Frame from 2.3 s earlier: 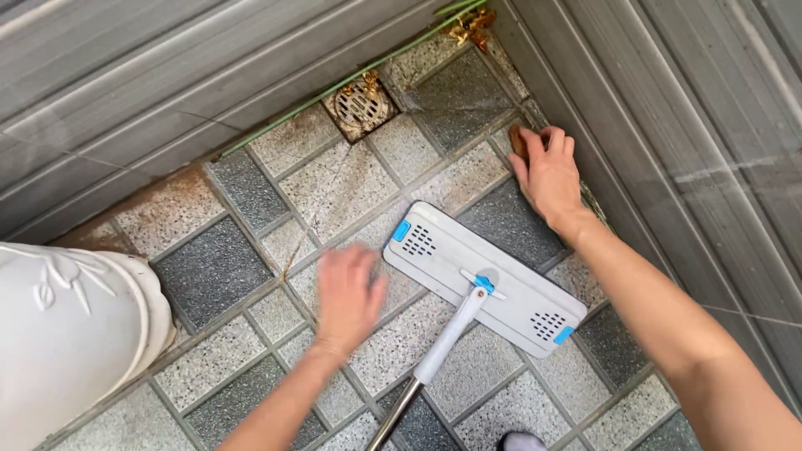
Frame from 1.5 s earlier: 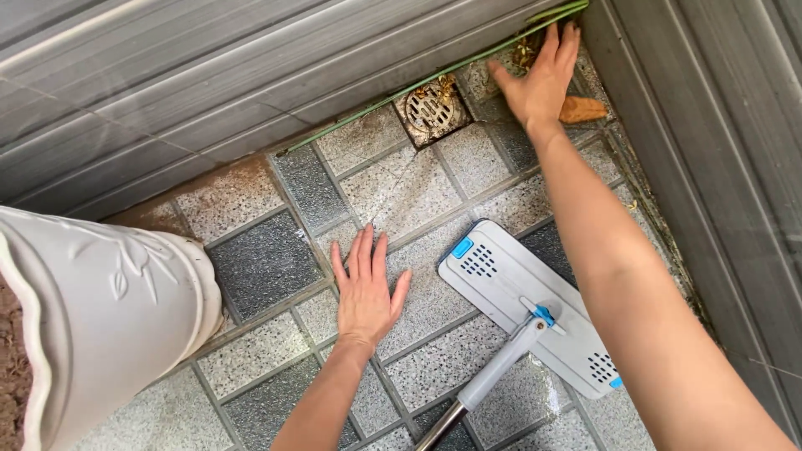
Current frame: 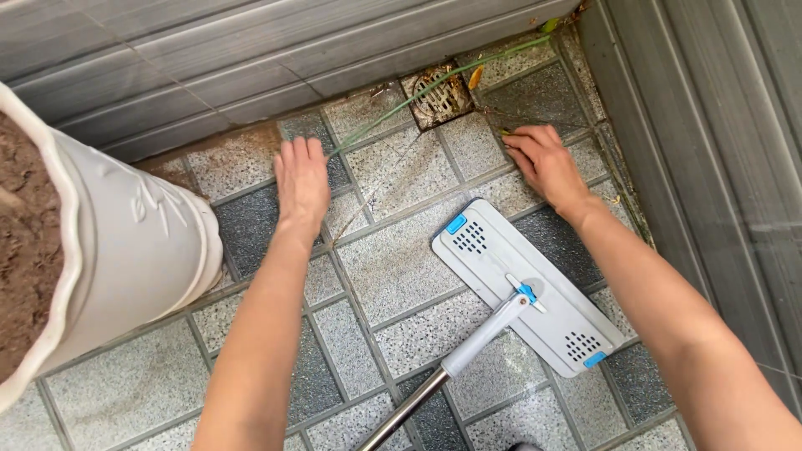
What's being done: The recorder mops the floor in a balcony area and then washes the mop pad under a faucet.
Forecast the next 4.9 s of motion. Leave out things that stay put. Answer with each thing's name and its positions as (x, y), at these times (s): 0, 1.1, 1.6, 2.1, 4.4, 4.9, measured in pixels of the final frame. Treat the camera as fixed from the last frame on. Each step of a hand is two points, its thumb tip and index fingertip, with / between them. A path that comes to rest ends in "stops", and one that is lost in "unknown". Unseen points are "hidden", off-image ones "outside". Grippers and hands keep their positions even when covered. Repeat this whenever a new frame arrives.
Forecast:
flat mop with blue pad and metal handle: (526, 288) (526, 288) (526, 288) (526, 288) (564, 203) (567, 218)
long green stick with bent tip: (432, 85) (29, 243) outside outside hidden (538, 208)
dry orange-brown leaves: (509, 134) (458, 86) outside outside hidden hidden
left hand: (324, 157)/(314, 144) outside outside outside (596, 226)/(566, 255) (591, 248)/(582, 257)
right hand: (510, 155)/(506, 140) (460, 81)/(461, 76) outside (82, 229)/(23, 200) unknown

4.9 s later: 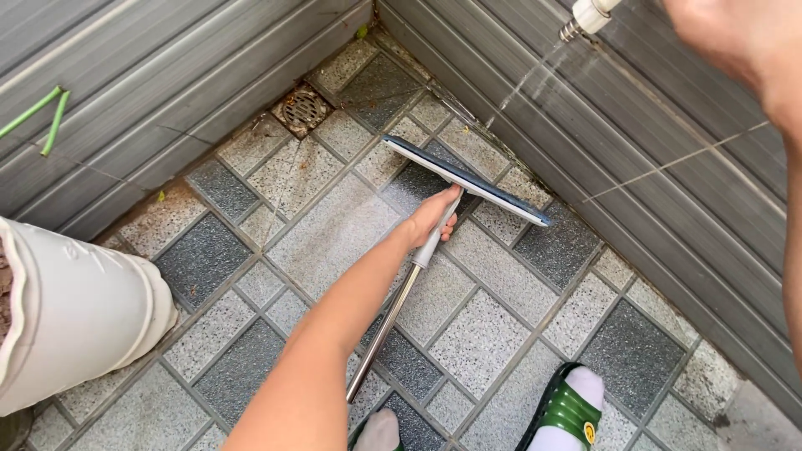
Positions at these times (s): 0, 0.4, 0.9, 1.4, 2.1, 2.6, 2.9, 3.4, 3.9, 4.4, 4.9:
flat mop with blue pad and metal handle: (465, 182) (470, 151) (437, 132) (421, 151) (449, 144) (455, 145) (475, 142) (478, 139) (464, 127) (458, 122) (457, 114)
white faucet knob: hidden hidden hidden hidden hidden hidden outside outside outside outside (662, 5)
left hand: (458, 185)/(464, 198) (464, 154)/(456, 155) (427, 140)/(402, 142) (431, 124)/(436, 117) (445, 148)/(421, 168) (429, 143)/(421, 156) (424, 142)/(433, 159) (427, 141)/(440, 157) (416, 127)/(428, 143) (409, 124)/(421, 139) (409, 116)/(423, 132)

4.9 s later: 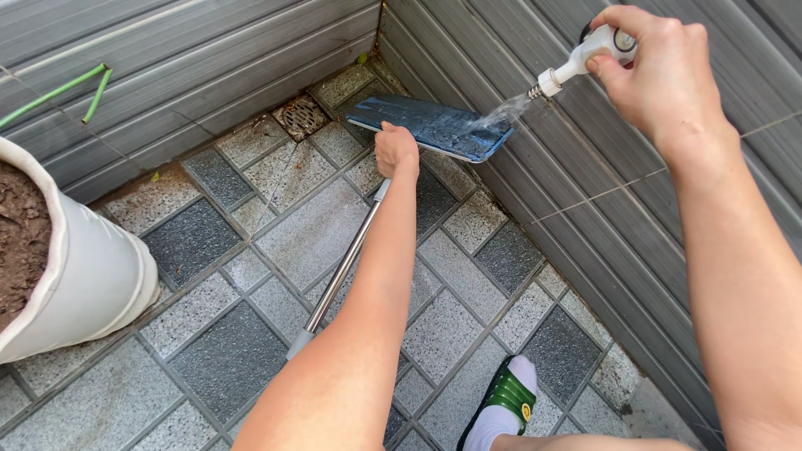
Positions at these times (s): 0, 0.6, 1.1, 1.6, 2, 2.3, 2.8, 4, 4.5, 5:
flat mop with blue pad and metal handle: (431, 128) (426, 120) (356, 138) (368, 138) (428, 142) (449, 148) (458, 131) (464, 124) (453, 147) (444, 149)
white faucet knob: (619, 41) (592, 12) stops
left hand: (384, 122)/(396, 140) (381, 115)/(393, 133) (315, 140)/(331, 155) (326, 145)/(343, 158) (451, 122)/(420, 116) (461, 104)/(431, 104) (466, 100)/(428, 101) (411, 108)/(380, 118) (490, 119)/(457, 122) (431, 146)/(407, 151)
right hand: (593, 60)/(597, 23) (568, 87)/(614, 34) (397, 143)/(424, 119) (419, 111)/(417, 105) (489, 124)/(489, 123) (518, 135)/(513, 131) (530, 110)/(520, 96) (539, 101)/(532, 85) (513, 126)/(506, 112) (474, 122)/(485, 107)

